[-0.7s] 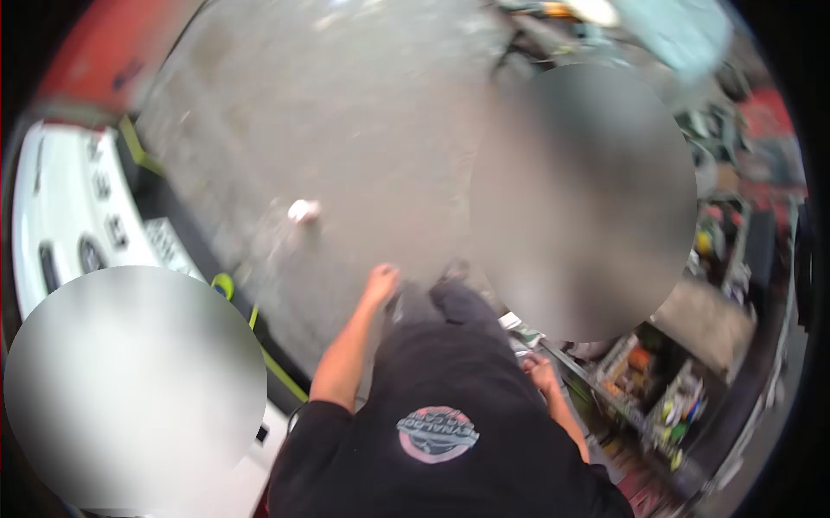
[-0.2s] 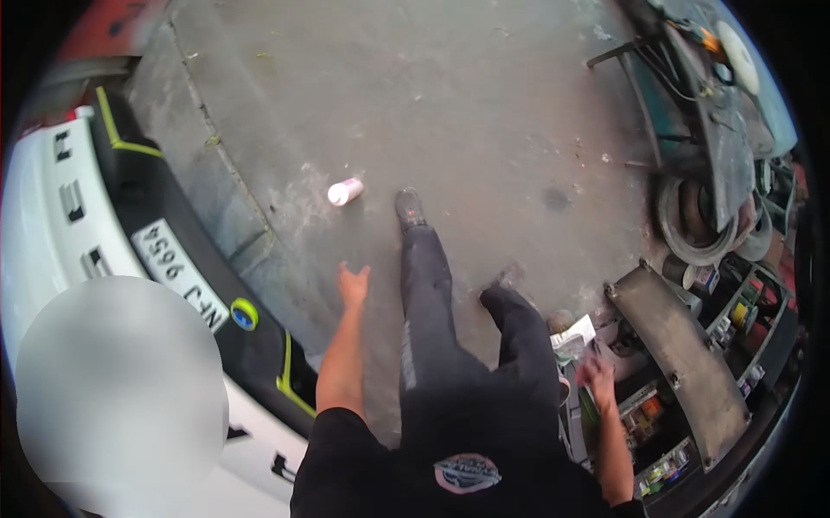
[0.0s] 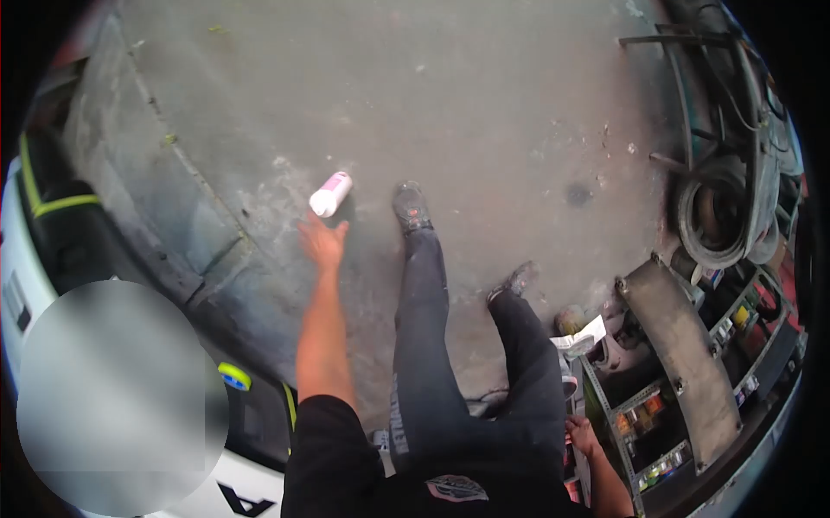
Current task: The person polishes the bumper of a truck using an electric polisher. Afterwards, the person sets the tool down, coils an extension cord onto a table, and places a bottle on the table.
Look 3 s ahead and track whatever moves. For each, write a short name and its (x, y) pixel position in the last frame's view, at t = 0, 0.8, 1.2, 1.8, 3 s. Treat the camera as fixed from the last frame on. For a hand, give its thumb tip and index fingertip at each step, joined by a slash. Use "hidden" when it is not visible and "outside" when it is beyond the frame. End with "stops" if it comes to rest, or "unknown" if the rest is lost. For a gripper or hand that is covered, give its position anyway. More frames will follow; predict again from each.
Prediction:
white bottle with pink label: (331, 194) (564, 278) (778, 280) (772, 202) hidden
left hand: (346, 224)/(308, 210) (576, 332)/(593, 272) unknown
right hand: (568, 416)/(564, 415) (602, 380)/(639, 332) (788, 304)/(798, 289) (783, 202)/(782, 215) (698, 259)/(673, 242)

